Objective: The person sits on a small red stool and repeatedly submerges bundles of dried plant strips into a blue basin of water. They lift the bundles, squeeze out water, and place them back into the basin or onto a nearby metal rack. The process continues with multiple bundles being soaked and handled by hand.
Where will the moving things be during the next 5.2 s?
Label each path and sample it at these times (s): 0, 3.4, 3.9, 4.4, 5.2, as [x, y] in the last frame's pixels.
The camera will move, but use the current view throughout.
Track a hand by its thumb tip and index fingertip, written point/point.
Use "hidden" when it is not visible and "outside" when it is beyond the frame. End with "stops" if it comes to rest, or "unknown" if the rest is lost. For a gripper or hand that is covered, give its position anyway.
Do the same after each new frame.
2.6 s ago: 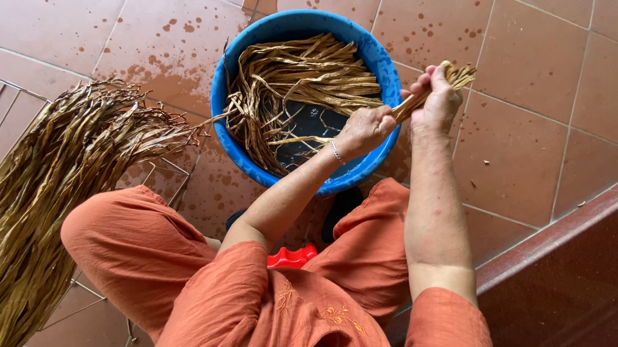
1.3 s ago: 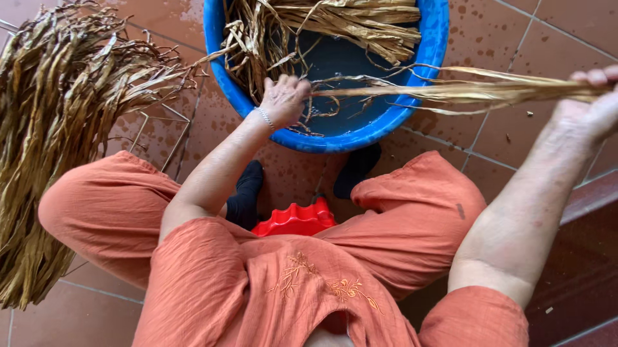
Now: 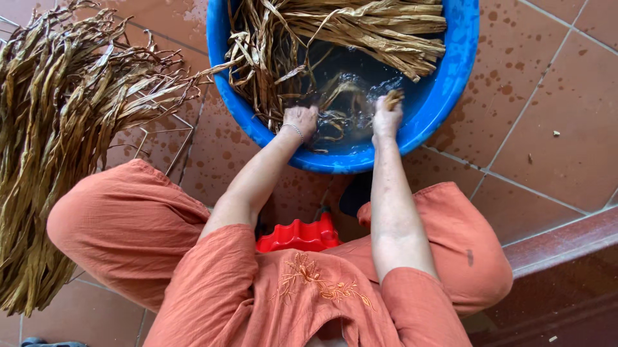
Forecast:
bundle of dried plant strips: [346, 101] [209, 38] [71, 192] [68, 203] hidden
left hand: [316, 119]/[314, 111] [50, 31]/[63, 25] [19, 229]/[35, 223] [29, 252]/[39, 245] [48, 256]/[87, 247]
right hand: [383, 84]/[387, 82] [330, 42]/[331, 23] [288, 53]/[284, 46] [392, 65]/[394, 54] [393, 82]/[396, 71]

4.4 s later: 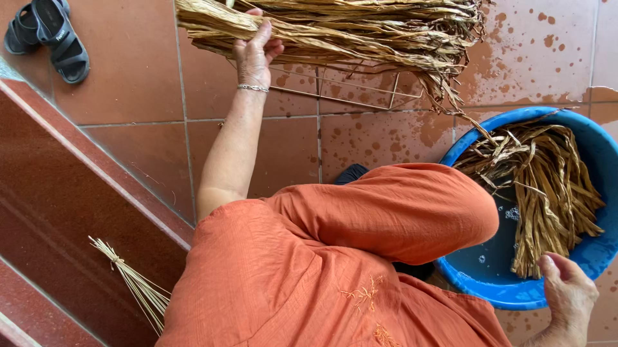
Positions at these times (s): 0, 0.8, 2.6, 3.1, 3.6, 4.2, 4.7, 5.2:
loose heap of dried plant strips: [536, 173] [536, 173] hidden [542, 218] [549, 209] [572, 244] stops
left hand: [267, 19]/[266, 21] [253, 31]/[267, 61] unknown
right hand: [546, 262]/[550, 259] [552, 275]/[555, 272] [554, 322]/[563, 317] [551, 316]/[558, 311] [544, 303]/[551, 298] [551, 305]/[546, 299] outside/[610, 300] outside

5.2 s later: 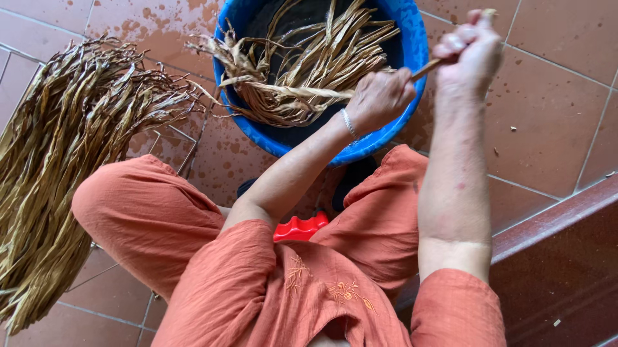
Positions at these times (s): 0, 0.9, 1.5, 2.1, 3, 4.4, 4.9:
thin bunch of dried plant strips: [352, 94] [408, 107] [414, 103] [399, 136] [391, 108] [420, 102] [410, 114]
left hand: [408, 84]/[402, 84] [302, 126]/[298, 126] [322, 117]/[324, 113] [355, 90]/[360, 77] [384, 89]/[382, 70] [352, 130]/[350, 135] [305, 129]/[308, 130]
right hand: [492, 10]/[476, 13] [591, 59]/[571, 51] [501, 47]/[491, 42] [412, 57]/[413, 65] [419, 40]/[410, 42] [549, 29]/[536, 26] [494, 44]/[478, 49]

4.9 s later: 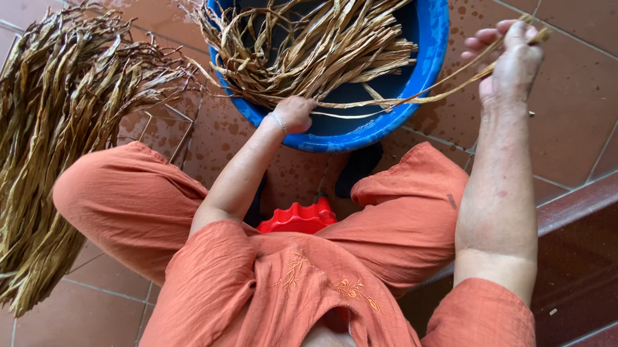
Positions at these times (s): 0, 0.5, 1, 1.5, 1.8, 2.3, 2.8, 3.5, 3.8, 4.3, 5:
thin bunch of dried plant strips: [425, 98] [424, 107] [385, 110] [397, 71] [399, 75] [415, 79] [432, 79] [441, 91] [445, 100] [431, 90] [425, 89]
left hand: [309, 111]/[313, 111] [341, 59]/[341, 43] [352, 117]/[363, 113] [347, 109]/[351, 89] [394, 41]/[399, 33] [416, 53]/[414, 70] [394, 104]/[396, 107] [315, 116]/[314, 123] [300, 112]/[300, 114] [333, 88]/[341, 72] [376, 99]/[383, 80]
right hand: [529, 21]/[509, 26] [440, 27]/[437, 34] [395, 37]/[381, 46] outside [416, 9]/[400, 8] outside/[447, 1] [555, 1]/outside [598, 64]/[603, 50] [617, 61]/[607, 54] [471, 29]/[460, 26] [437, 20]/[435, 19]

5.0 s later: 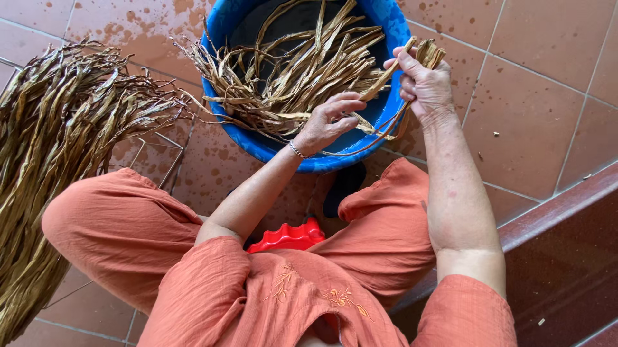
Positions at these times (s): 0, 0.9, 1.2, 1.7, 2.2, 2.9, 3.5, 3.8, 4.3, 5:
thin bunch of dried plant strips: [398, 111] [406, 94] [405, 100] [419, 116] [396, 116] [400, 127] [393, 119] [385, 105] [383, 105] [405, 99]
left hand: [356, 121]/[361, 104] [396, 101]/[394, 104] [363, 126]/[360, 130] [302, 139]/[298, 140] [322, 123]/[327, 117] [345, 125]/[341, 108] [355, 112]/[360, 104] [348, 103]/[351, 91] [380, 70]/[383, 69] [358, 126]/[354, 131]
right hand: [403, 53]/[401, 53] [480, 26]/[463, 36] [506, 29]/[494, 37] [568, 58]/[552, 60] [414, 60]/[405, 60] [413, 60]/[407, 68] [412, 56]/[401, 59] [423, 42]/[406, 42] [392, 50]/[383, 49] [506, 24]/[492, 25]

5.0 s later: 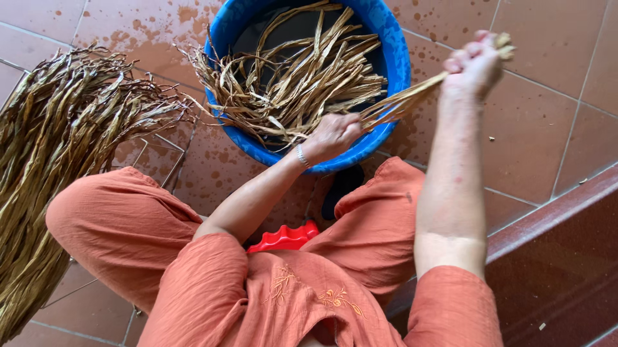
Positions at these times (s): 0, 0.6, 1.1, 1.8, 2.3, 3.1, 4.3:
thin bunch of dried plant strips: [401, 100] [418, 113] [412, 124] [399, 120] [385, 111] [391, 92] [413, 112]
left hand: [356, 126]/[352, 131] [292, 142]/[292, 145] [328, 118]/[331, 104] [349, 125]/[356, 113] [370, 81]/[373, 81] [372, 93]/[376, 108] [283, 133]/[285, 136]
right hand: [496, 29]/[483, 30] [518, 50]/[502, 52] [456, 53]/[445, 62] [413, 51]/[413, 54] [380, 58]/[378, 51] [433, 27]/[418, 37] [555, 76]/[543, 80]

